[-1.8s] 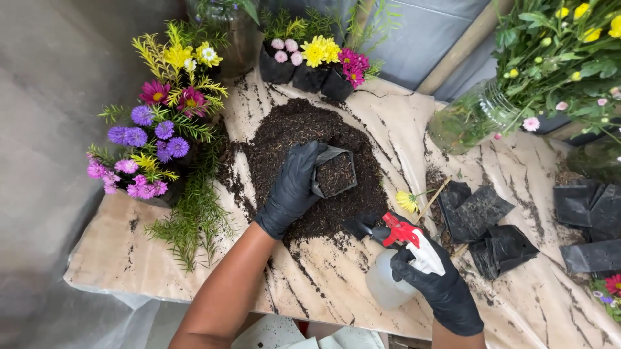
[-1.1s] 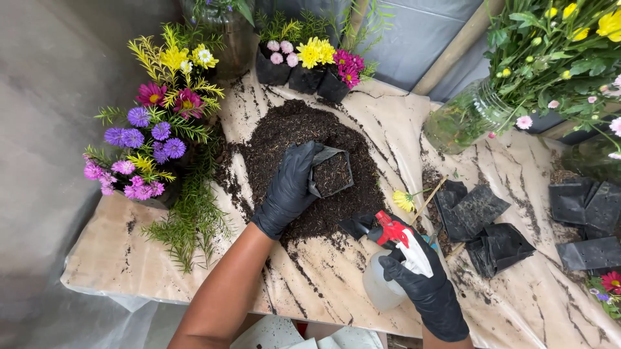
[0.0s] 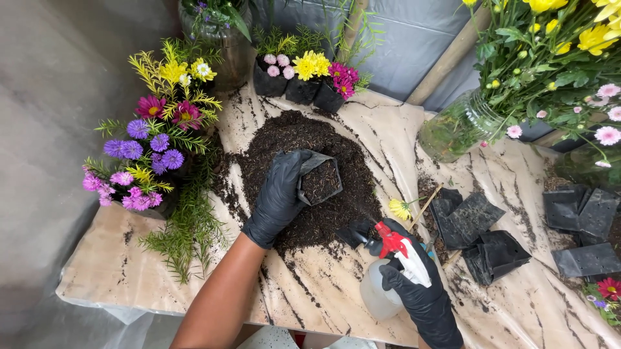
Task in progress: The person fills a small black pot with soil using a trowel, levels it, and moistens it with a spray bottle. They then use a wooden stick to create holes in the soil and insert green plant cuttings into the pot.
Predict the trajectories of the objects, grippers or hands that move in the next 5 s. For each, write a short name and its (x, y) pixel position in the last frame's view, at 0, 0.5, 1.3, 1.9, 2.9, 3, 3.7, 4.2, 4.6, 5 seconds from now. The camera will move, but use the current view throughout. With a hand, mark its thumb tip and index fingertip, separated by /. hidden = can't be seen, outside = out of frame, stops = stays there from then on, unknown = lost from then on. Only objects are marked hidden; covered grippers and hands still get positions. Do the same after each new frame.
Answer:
small black soil-filled pot: (319, 179) (319, 181) (314, 177) (321, 183) (326, 190) (326, 190) (315, 181) (310, 178) (318, 185) (325, 192)
left hand: (308, 191)/(311, 153) (311, 192)/(302, 148) (307, 188)/(294, 148) (309, 186)/(308, 154) (313, 196)/(318, 164) (311, 195)/(317, 164) (308, 190)/(297, 154) (308, 187)/(286, 152) (313, 194)/(302, 154) (313, 201)/(318, 165)
right hand: (382, 273)/(392, 229) (391, 267)/(399, 223) (381, 274)/(391, 221) (370, 288)/(382, 228) (368, 290)/(379, 229) (369, 286)/(381, 232) (371, 282)/(377, 235) (380, 276)/(387, 236) (385, 275)/(396, 231) (389, 274)/(397, 232)

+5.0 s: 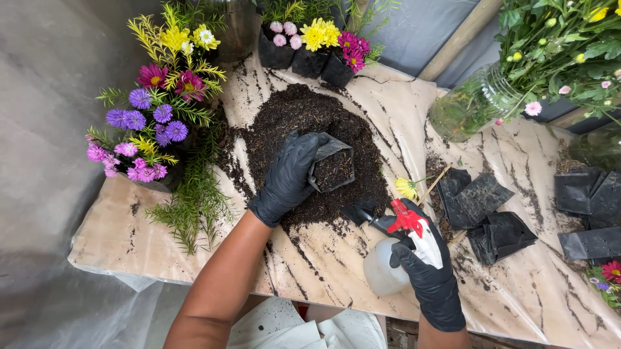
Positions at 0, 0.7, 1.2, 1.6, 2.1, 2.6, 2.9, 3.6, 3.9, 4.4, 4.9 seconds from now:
small black soil-filled pot: (332, 166) (335, 168) (324, 156) (330, 160) (332, 163) (333, 164) (331, 162) (335, 173) (337, 229) (334, 248) (334, 246)
white spray bottle with red trigger: (394, 255) (391, 256) (392, 256) (394, 256) (393, 257) (391, 257) (394, 259) (432, 282) (525, 297) (520, 293) (521, 295)
left hand: (320, 175)/(326, 137) (316, 174)/(328, 142) (324, 171)/(299, 121) (326, 173)/(310, 123) (325, 174)/(314, 129) (322, 174)/(318, 130) (327, 173)/(310, 128) (341, 193)/(309, 128) (340, 255)/(311, 178) (335, 275)/(318, 203) (334, 273)/(313, 209)
right hand: (394, 250)/(405, 209) (382, 257)/(394, 211) (386, 259)/(398, 213) (394, 256)/(407, 213) (387, 258)/(398, 216) (383, 262)/(394, 215) (392, 260)/(402, 222) (463, 274)/(455, 245) (590, 288)/(582, 275) (585, 303)/outside (450, 307)/(456, 275)

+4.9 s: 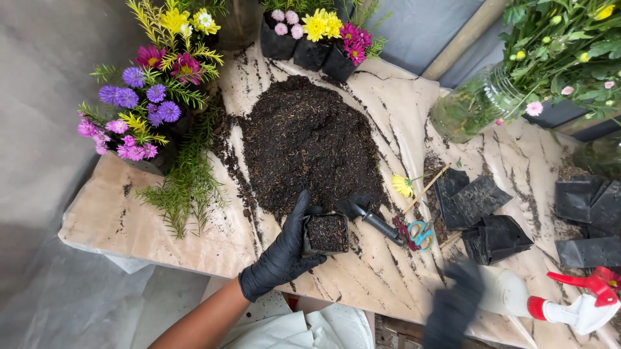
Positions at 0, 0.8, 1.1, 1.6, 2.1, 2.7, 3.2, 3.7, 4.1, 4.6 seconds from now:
small black soil-filled pot: (326, 234) (327, 226) (328, 224) (330, 222) (331, 220) (331, 221) (331, 211) (331, 204) (325, 207) (328, 214)
thin wooden stick: (426, 189) (426, 189) (426, 189) (426, 189) (426, 189) (426, 189) (426, 189) (437, 165) (412, 200) (363, 226)
left hand: (325, 260)/(307, 195) (326, 253)/(311, 186) (326, 248)/(311, 185) (336, 247)/(314, 181) (332, 244)/(315, 182) (329, 242)/(318, 185) (333, 239)/(316, 172) (317, 171)/(337, 186) (325, 234)/(317, 166) (329, 239)/(323, 171)
right hand: (439, 299)/(446, 268) (309, 253)/(340, 195) (308, 251)/(341, 192) (296, 247)/(342, 190) (313, 242)/(340, 193) (321, 245)/(347, 196) (415, 208)/(403, 185) (420, 199)/(411, 189) (472, 207)/(470, 203) (420, 224)/(412, 216)

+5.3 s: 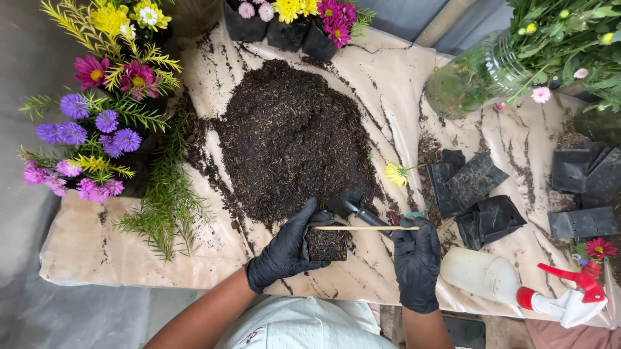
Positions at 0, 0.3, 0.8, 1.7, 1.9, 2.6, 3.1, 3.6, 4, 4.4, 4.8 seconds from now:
thin wooden stick: (367, 228) (368, 237) (365, 247) (381, 240) (375, 240) (358, 240) (367, 251) (392, 241) (399, 243) (402, 246) (400, 257)
right hand: (425, 230)/(416, 220) (425, 237)/(418, 228) (422, 245)/(414, 236) (436, 244)/(430, 235) (431, 243)/(424, 232) (413, 239)/(407, 230) (423, 248)/(416, 238) (449, 244)/(441, 234) (459, 248)/(451, 239) (464, 252)/(456, 244) (485, 276)/(467, 265)

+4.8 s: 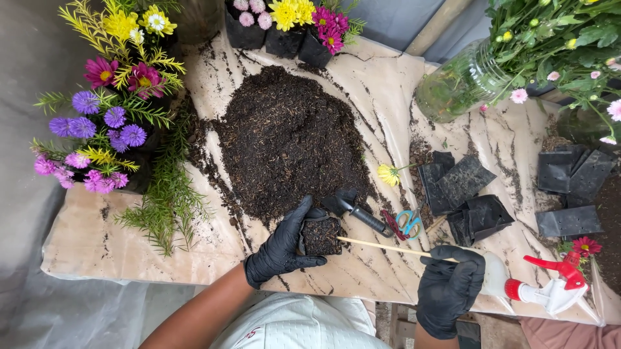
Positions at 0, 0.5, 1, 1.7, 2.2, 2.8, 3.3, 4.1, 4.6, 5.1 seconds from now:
thin wooden stick: (393, 248) (392, 255) (388, 259) (385, 258) (381, 242) (378, 245) (374, 250) (372, 258) (358, 261) (366, 262)
right hand: (474, 266)/(457, 257) (471, 276)/(455, 267) (465, 286)/(450, 275) (465, 295)/(452, 281) (460, 282)/(447, 267) (453, 279)/(440, 266) (447, 280)/(435, 269) (449, 293)/(437, 280) (434, 291)/(421, 281) (440, 289)/(426, 278)

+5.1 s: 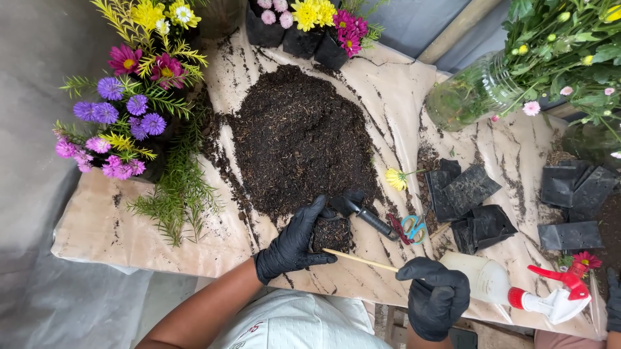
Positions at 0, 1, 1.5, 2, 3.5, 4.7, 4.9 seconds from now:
thin wooden stick: (373, 263) (391, 267) (388, 255) (437, 209) (421, 194) stops
blue-handled scissors: (413, 228) (413, 228) (413, 228) (413, 228) (414, 224) (435, 208) (438, 213)
left hand: (333, 262)/(324, 198) (335, 262)/(325, 198) (335, 262)/(324, 198) (334, 261)/(322, 196) (338, 258)/(326, 193) (310, 226)/(321, 206) (273, 211)/(311, 189)
right hand: (448, 292)/(434, 281) (466, 300)/(455, 288) (462, 292)/(451, 278) (474, 259)/(464, 251) (421, 228)/(423, 225) (426, 220)/(430, 209) (425, 225)/(433, 208)

